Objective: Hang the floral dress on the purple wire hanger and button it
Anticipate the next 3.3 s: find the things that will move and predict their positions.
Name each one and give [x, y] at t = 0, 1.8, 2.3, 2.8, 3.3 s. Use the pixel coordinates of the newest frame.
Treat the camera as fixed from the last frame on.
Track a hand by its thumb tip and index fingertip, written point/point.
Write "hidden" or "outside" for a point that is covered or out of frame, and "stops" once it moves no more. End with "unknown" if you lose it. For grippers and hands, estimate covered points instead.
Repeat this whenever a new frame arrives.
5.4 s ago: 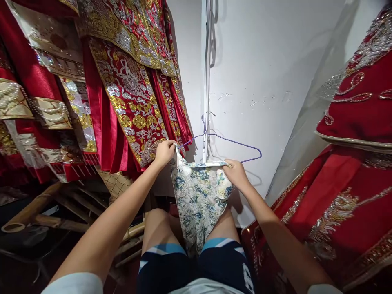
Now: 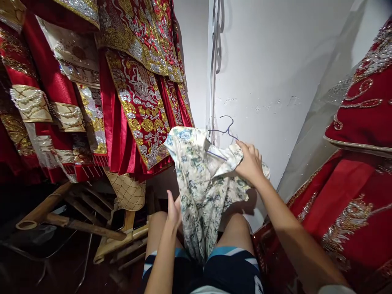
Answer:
purple wire hanger: [222, 142] [211, 150] stops
left hand: [180, 190]/[189, 190] [193, 216]/[180, 207] [215, 211]/[216, 209] [215, 216]/[215, 220] [216, 217]/[215, 224]
right hand: [230, 161]/[234, 142] [218, 205]/[221, 211] [216, 207]/[217, 212] [218, 197]/[217, 201] [217, 153]/[217, 156]

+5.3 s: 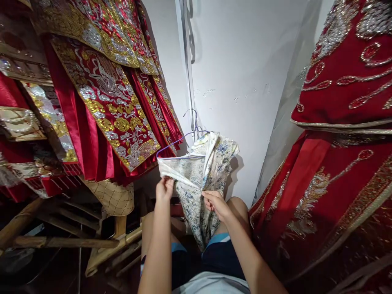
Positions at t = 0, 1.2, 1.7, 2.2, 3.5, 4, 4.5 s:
floral dress: [201, 181] hidden [213, 219] [198, 199] [199, 192] [201, 189] [194, 190]
left hand: [163, 170]/[167, 169] [169, 167]/[178, 168] [196, 204]/[186, 209] [160, 187]/[161, 186] [167, 143]/[168, 148] unknown

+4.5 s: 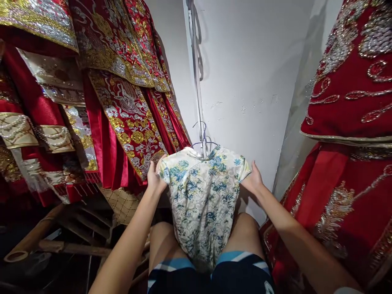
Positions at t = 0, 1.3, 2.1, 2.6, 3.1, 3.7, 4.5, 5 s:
floral dress: [203, 200] hidden [192, 191] [203, 186] [198, 193] [200, 202] [209, 202] [210, 207]
right hand: [246, 157]/[234, 161] [218, 200]/[210, 186] [200, 205]/[203, 218] [203, 209]/[205, 217] [198, 163]/[200, 169] [200, 154]/[201, 160] [215, 198]/[220, 208] [214, 202]/[209, 202]

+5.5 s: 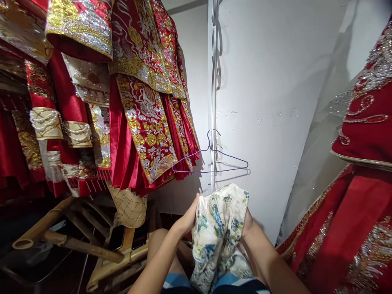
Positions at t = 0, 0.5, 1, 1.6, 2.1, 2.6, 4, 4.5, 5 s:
floral dress: [219, 233] [215, 223] [207, 216] [208, 214] [220, 199] [219, 206] [221, 203] [218, 210] [206, 204]
purple wire hanger: [211, 161] [211, 161] [211, 161] [221, 162] [213, 149] [210, 155] [215, 162] stops
left hand: [202, 194]/[216, 205] [186, 218]/[184, 207] [180, 192]/[177, 194] [189, 160]/[194, 157] [187, 152]/[185, 157] [181, 166]/[177, 175] [172, 189]/[188, 190] [201, 223]/[198, 214] [206, 229]/[205, 216]
right hand: [231, 192]/[213, 200] [239, 183]/[227, 169] [235, 177]/[234, 180] [239, 181]/[235, 166] [255, 156]/[249, 163] [262, 161]/[250, 163] [276, 173]/[273, 173] [261, 202]/[268, 198] [215, 209]/[220, 223]

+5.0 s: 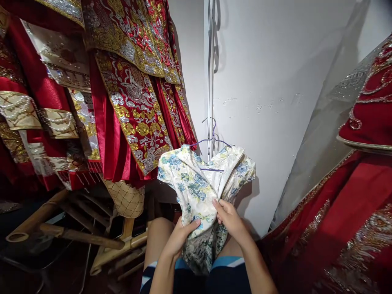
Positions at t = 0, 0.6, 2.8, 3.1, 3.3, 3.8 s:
floral dress: [202, 196] [204, 190] [216, 241] [209, 222] [215, 239] [207, 220]
left hand: [202, 221]/[201, 208] [206, 210]/[203, 203] [222, 211]/[225, 218] [240, 230]/[252, 233] [185, 207]/[188, 196] [188, 225]/[182, 233]
right hand: [211, 202]/[216, 215] [209, 207]/[209, 219] unknown

